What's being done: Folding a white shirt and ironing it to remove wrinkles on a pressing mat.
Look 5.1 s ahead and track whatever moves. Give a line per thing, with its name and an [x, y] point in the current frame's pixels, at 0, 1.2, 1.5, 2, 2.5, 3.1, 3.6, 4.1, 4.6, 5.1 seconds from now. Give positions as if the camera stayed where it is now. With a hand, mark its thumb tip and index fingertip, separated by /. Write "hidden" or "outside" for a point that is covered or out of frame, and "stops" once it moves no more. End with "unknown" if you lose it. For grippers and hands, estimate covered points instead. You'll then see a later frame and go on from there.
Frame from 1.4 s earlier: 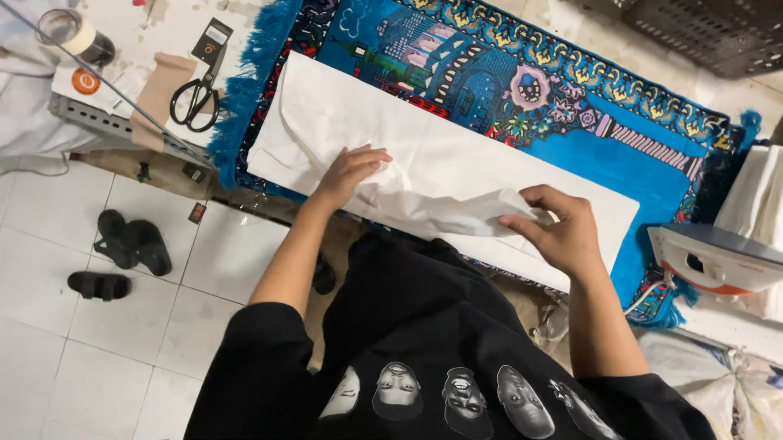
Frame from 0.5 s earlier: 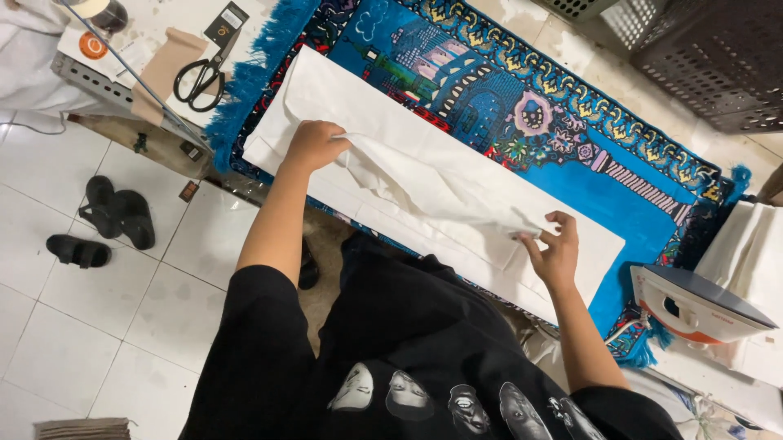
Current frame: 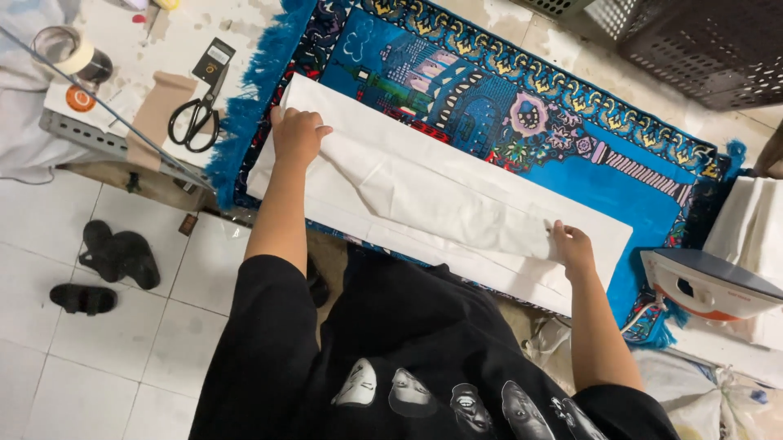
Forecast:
white long-sleeved shirt: [436, 197] [434, 189] [432, 192] [434, 192] [429, 194] [414, 192] [420, 189] [423, 200] [430, 192] [440, 197]
left hand: [330, 127]/[320, 127] [394, 210]/[399, 180] [383, 208]/[396, 188] [398, 198]/[394, 167] [338, 179]/[354, 169] [317, 195]/[313, 173] [334, 206]/[328, 181] [381, 245]/[392, 217] [378, 125]/[384, 100] [388, 131]/[382, 124]
right hand: [562, 219]/[567, 227] [580, 237]/[570, 246] [554, 237]/[564, 237] [553, 228]/[564, 224] [365, 203]/[366, 185] [387, 152]/[392, 143] [428, 166]/[432, 157] [411, 112]/[403, 100] [418, 147]/[426, 129] [429, 129]/[441, 114]

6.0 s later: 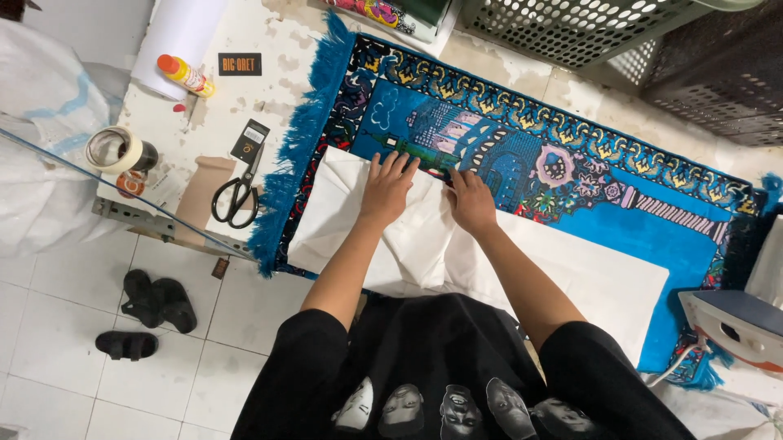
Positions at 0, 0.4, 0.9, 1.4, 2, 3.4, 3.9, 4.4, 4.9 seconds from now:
white long-sleeved shirt: [477, 253] [477, 253] [476, 257] [478, 251] [477, 256] [429, 241] [433, 242] [428, 242] [436, 242]
left hand: [411, 181]/[417, 161] [402, 184]/[400, 160] [395, 180]/[400, 162] [449, 270]/[453, 237] [431, 261]/[420, 232] [473, 261]/[463, 246] [464, 269]/[462, 245] [497, 250]/[492, 219] [493, 275]/[495, 248]
right hand: [448, 192]/[451, 170] [442, 189]/[441, 170] [424, 184]/[426, 165] [592, 273]/[622, 267] [633, 312]/[675, 316] [517, 280]/[534, 261] [521, 278]/[545, 257] [530, 252]/[547, 226] [526, 293]/[547, 266]

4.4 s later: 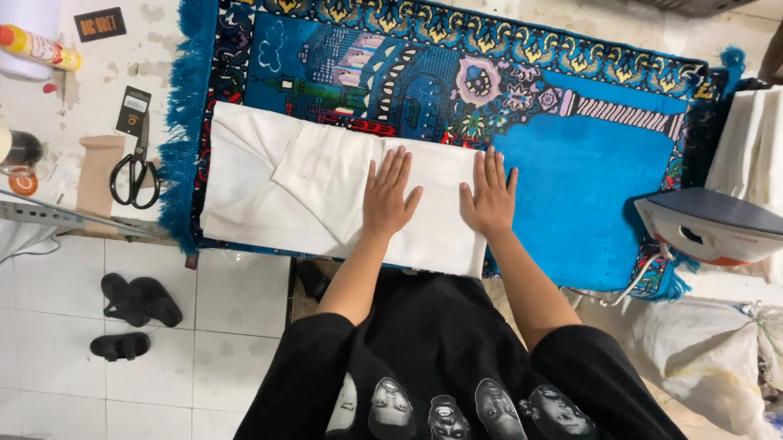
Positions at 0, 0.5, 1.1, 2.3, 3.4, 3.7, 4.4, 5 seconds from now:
white and orange iron: [710, 229] [710, 229] [710, 229] [710, 229] [714, 229] [709, 224] [459, 247] [370, 223]
left hand: [421, 188]/[410, 154] [419, 216]/[415, 186] [398, 200]/[374, 183] [427, 186]/[419, 156] [366, 257]/[362, 255] [363, 253]/[362, 254] [363, 257]/[358, 255] [359, 260]/[361, 255]
right hand: [461, 185]/[477, 154] [461, 230]/[476, 196] [479, 221]/[496, 198] [458, 197]/[480, 163] [699, 253]/[764, 265] [698, 245]/[732, 251] [470, 252]/[485, 232] [365, 218]/[390, 200]

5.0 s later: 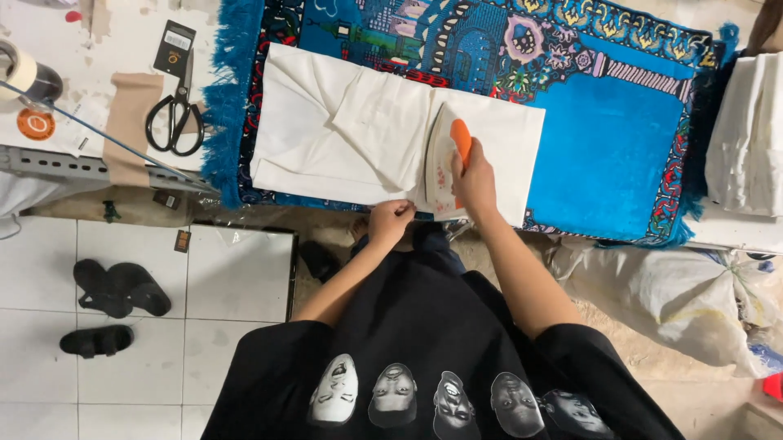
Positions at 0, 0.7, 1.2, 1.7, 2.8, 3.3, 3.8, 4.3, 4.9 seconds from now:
white and orange iron: [448, 161] [454, 137] [534, 147] [470, 142] [453, 192] [459, 132] [540, 145] [464, 152] [454, 187]
left hand: [417, 210]/[414, 206] [418, 203]/[415, 202] [415, 203]/[411, 201] [417, 203]/[412, 201] [413, 207]/[412, 201] [421, 203]/[414, 203] [419, 193]/[412, 203] [415, 191]/[412, 204] [408, 205]/[405, 221]
right hand: [447, 154]/[466, 139] [459, 119]/[476, 111] [550, 129]/[559, 134] [467, 126]/[476, 123] [449, 186]/[466, 176] [462, 109]/[471, 116] [545, 119]/[555, 129] [462, 133]/[472, 133] [449, 180]/[464, 175]

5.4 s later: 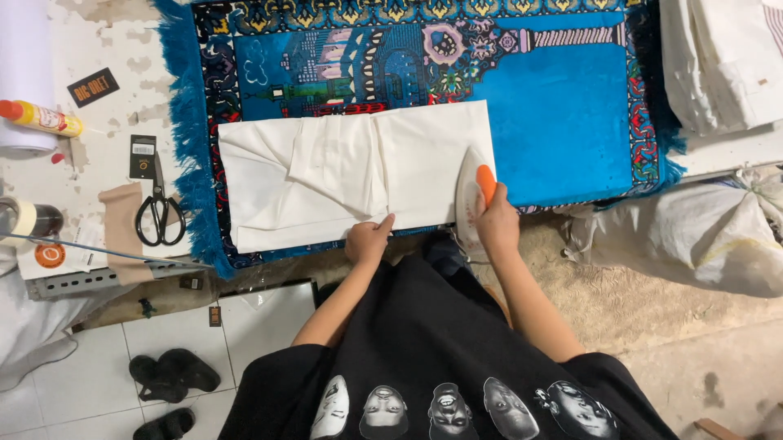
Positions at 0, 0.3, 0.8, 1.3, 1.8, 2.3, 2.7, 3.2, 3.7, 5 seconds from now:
white long-sleeved shirt: [360, 175] [360, 175] [361, 175] [360, 174] [365, 177] [365, 177] [367, 175] [366, 176] [481, 158] [411, 163]
white and orange iron: [475, 202] [488, 166] [402, 158] [492, 135] [593, 109] [646, 125] stops
left hand: [392, 218]/[388, 236] [392, 218]/[390, 235] [395, 212]/[392, 236] [396, 211]/[392, 236] [405, 226]/[400, 232] [409, 223]/[407, 224] [405, 213]/[404, 210] [399, 209]/[406, 201] [504, 210]/[496, 220] [376, 127]/[364, 100]
right hand: [474, 195]/[491, 190] [489, 155]/[500, 153] [393, 143]/[407, 148] [492, 112]/[510, 120] [600, 108]/[612, 101] [623, 142]/[667, 130] [554, 183]/[554, 180] [481, 147]/[480, 145] [582, 133]/[583, 127] [431, 168]/[436, 137]

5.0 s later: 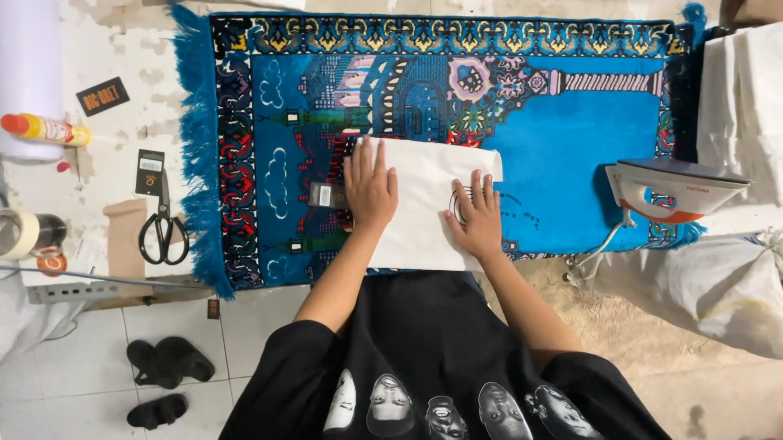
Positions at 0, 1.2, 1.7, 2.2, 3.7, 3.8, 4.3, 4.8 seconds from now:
left hand: [392, 168]/[383, 141] [482, 172]/[469, 156] [468, 175]/[467, 159] [470, 182]/[467, 145] [454, 157]/[442, 152] [461, 145]/[451, 126] [441, 174]/[445, 146] [393, 228]/[373, 198]
right hand: [444, 212]/[453, 180] [491, 165]/[492, 158] [485, 162]/[482, 152] [469, 176]/[467, 166] [497, 160]/[507, 141] [494, 158]/[510, 136] [474, 183]/[492, 153] [459, 236]/[468, 208]

